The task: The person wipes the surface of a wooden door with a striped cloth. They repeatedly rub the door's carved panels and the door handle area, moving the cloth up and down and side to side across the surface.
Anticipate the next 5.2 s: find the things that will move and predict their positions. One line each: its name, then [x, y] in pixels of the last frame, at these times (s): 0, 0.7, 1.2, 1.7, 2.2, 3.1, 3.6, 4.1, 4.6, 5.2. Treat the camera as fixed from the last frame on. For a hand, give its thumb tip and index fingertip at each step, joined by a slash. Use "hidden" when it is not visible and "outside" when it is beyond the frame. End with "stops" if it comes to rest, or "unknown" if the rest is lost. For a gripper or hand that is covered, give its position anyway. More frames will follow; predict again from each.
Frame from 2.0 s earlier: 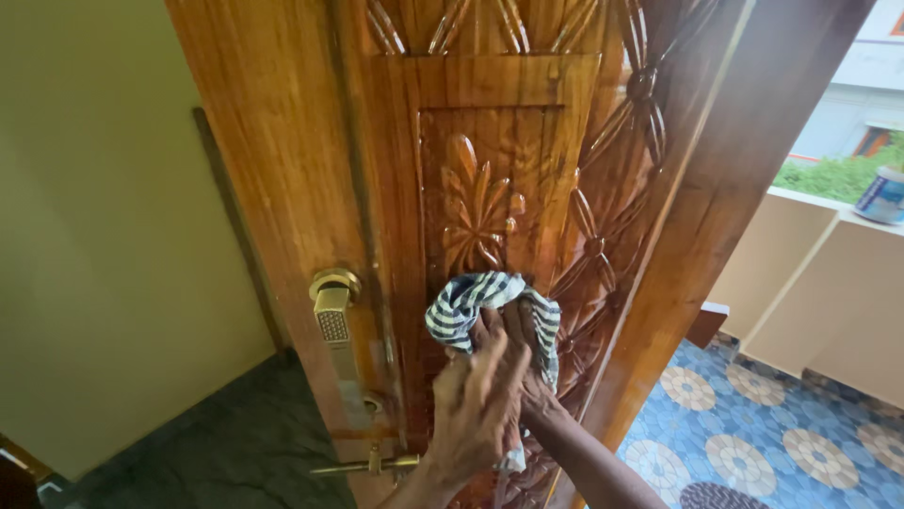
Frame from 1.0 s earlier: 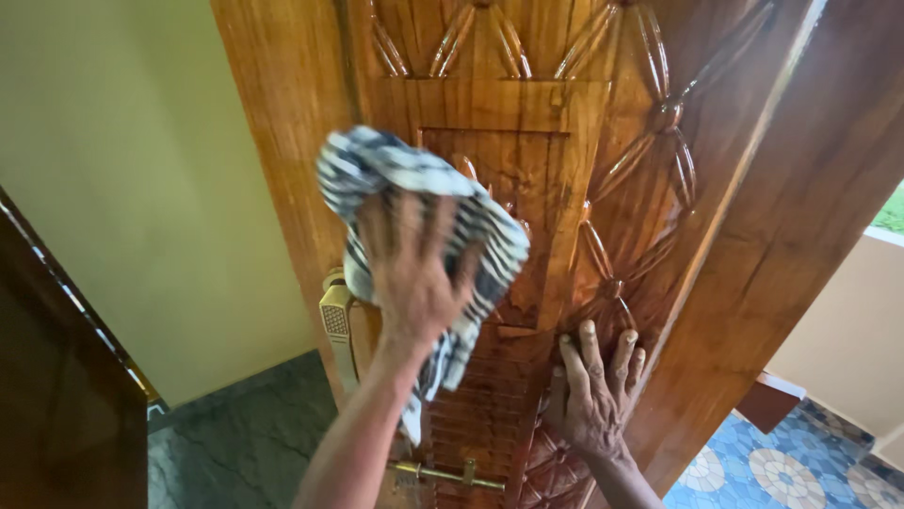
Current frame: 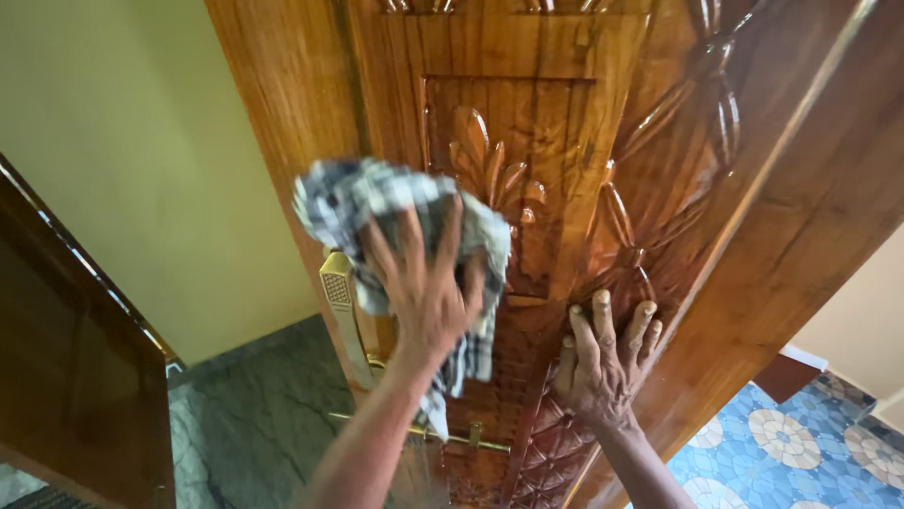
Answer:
black and white striped cloth: [410, 254] [429, 341] [420, 381] [400, 366] [402, 381] [531, 417] [632, 399] [620, 417] [482, 386] [412, 333]
left hand: [483, 261]/[457, 210] [469, 328]/[449, 293] [418, 384]/[419, 346] [378, 393]/[384, 351] [364, 428]/[375, 389] [491, 455]/[527, 429] [601, 441]/[635, 411] [586, 457]/[616, 427] [483, 431]/[480, 394] [398, 374]/[384, 331]
right hand: [572, 336]/[577, 309] [576, 356]/[573, 332] [460, 437]/[448, 396] [375, 396]/[391, 347] [380, 390]/[408, 352] [515, 451]/[540, 422] [606, 416]/[635, 392] [582, 407]/[599, 385] [474, 407]/[470, 379] [396, 360]/[384, 323]

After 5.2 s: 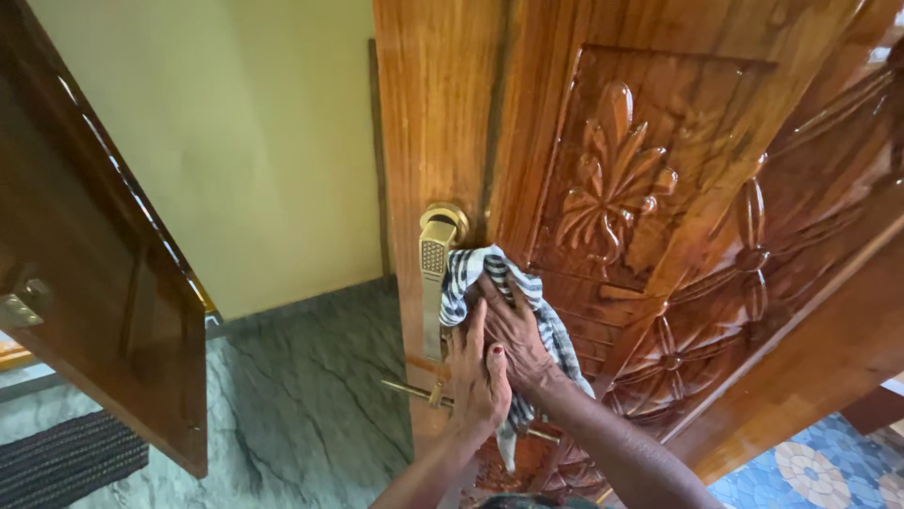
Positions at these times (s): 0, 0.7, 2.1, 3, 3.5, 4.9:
black and white striped cloth: [501, 311] [514, 330] [537, 403] [658, 458] [534, 462] [742, 445]
left hand: [496, 351]/[479, 306] [496, 362]/[471, 321] [556, 437]/[534, 398] [644, 474]/[681, 469] [554, 499]/[578, 491] [701, 454]/[755, 442]
right hand: [476, 337]/[467, 298] [488, 350]/[471, 315] [530, 433]/[514, 398] [616, 455]/[673, 458] [543, 474]/[592, 484] [654, 442]/[702, 432]

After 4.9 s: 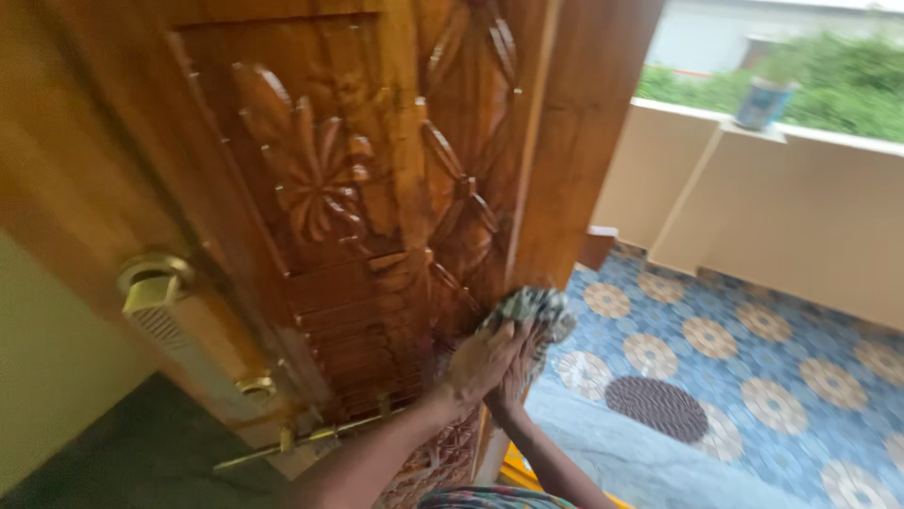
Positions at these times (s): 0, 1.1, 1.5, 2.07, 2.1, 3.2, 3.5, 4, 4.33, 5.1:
black and white striped cloth: [530, 322] [320, 423] [331, 410] [331, 355] [327, 356] [31, 220] outside [93, 124] outside outside
left hand: [505, 347]/[531, 316] [294, 465]/[239, 451] [302, 466]/[252, 442] [309, 415]/[289, 375] [304, 417]/[288, 380] outside outside [116, 186]/outside [90, 1]/outside outside
right hand: [480, 356]/[506, 327] [324, 466]/[279, 458] [351, 455]/[293, 442] [327, 395]/[287, 369] [321, 400]/[283, 372] [52, 271]/outside outside [125, 178]/[73, 61] outside outside

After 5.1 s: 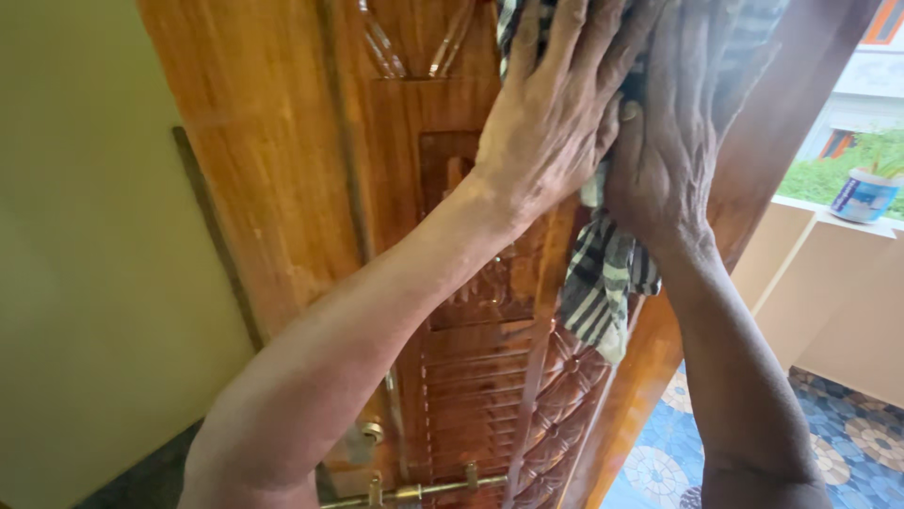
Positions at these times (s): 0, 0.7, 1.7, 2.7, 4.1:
black and white striped cloth: [629, 99] [683, 206] [570, 330] [463, 413] [643, 374]
left hand: [617, 108]/[645, 2] [681, 240]/[736, 175] [564, 358]/[569, 310] [444, 445]/[418, 407] [626, 400]/[669, 369]
right hand: [635, 104]/[673, 21] [685, 238]/[713, 197] [558, 357]/[570, 319] [451, 444]/[431, 414] [636, 396]/[664, 375]

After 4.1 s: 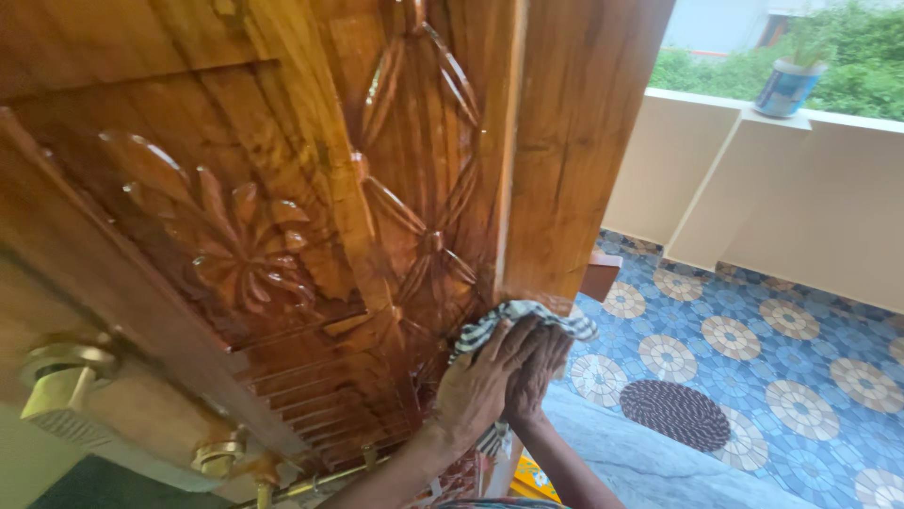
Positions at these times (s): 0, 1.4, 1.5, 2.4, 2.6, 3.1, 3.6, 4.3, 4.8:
black and white striped cloth: [520, 334] [309, 435] [326, 440] [461, 382] [478, 351] [457, 375] [297, 409] [221, 397] [219, 386]
left hand: [499, 368]/[541, 331] [291, 483]/[271, 446] [309, 489]/[289, 451] [449, 420]/[459, 385] [468, 386]/[486, 347] [448, 406]/[447, 366] [289, 458]/[259, 416] [226, 469]/[213, 434] [258, 448]/[224, 429]
right hand: [517, 354]/[545, 330] [310, 466]/[295, 438] [328, 472]/[313, 443] [462, 406]/[473, 369] [480, 376]/[500, 337] [452, 397]/[462, 351] [309, 443]/[281, 407] [172, 468]/[116, 452] [202, 430]/[154, 430]

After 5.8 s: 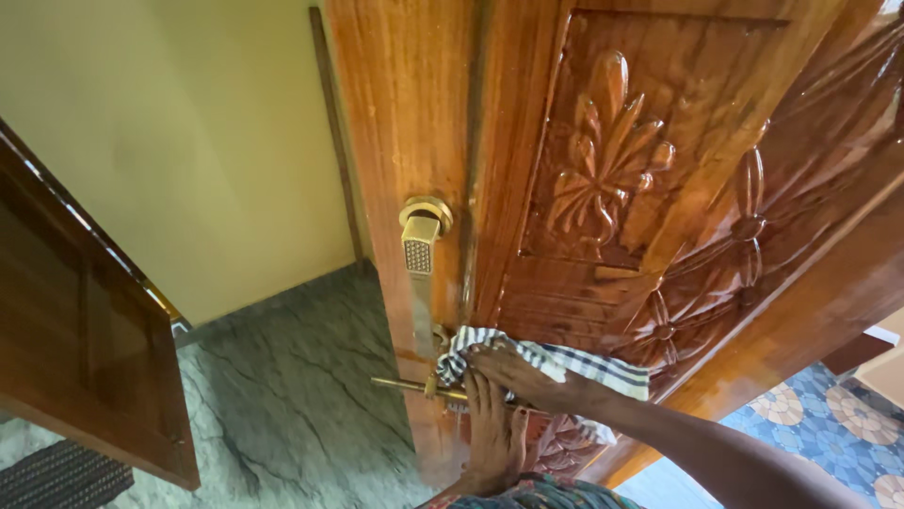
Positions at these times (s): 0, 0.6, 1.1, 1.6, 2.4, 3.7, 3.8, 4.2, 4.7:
black and white striped cloth: [530, 363] [542, 378] [631, 368] [670, 411] [648, 318] [576, 180] [555, 176] [575, 88] [564, 88]
left hand: [523, 410]/[488, 372] [540, 418]/[503, 389] [618, 420]/[619, 379] [649, 445]/[676, 415] [615, 364]/[641, 322] outside outside outside [457, 237]/[441, 186]
right hand: [506, 392]/[475, 366] [514, 400]/[486, 382] [630, 394]/[624, 366] [659, 425]/[675, 406] [605, 338]/[647, 302] [529, 189]/[553, 133] [489, 185]/[528, 126] [498, 113]/[463, 47] [489, 126]/[460, 46]

